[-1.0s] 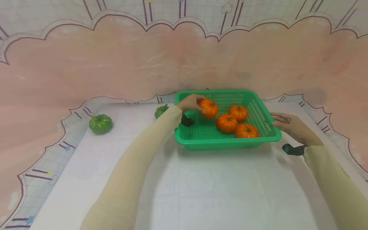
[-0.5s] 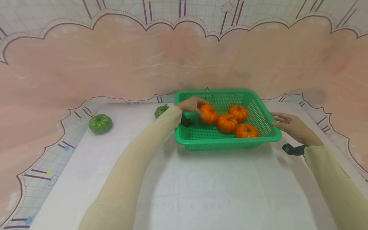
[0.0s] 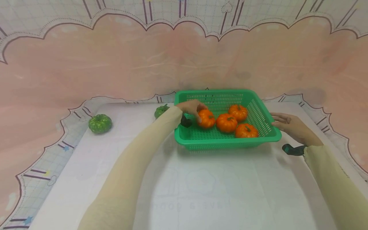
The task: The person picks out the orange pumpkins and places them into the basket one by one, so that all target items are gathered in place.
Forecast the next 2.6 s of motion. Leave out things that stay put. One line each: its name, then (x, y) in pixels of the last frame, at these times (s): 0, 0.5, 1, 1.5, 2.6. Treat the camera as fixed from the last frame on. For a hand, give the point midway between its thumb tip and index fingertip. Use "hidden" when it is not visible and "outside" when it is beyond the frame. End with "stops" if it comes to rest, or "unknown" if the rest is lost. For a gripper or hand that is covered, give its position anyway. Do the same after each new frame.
left hand: (201, 116) (200, 117) (201, 118) (202, 116) (200, 106)

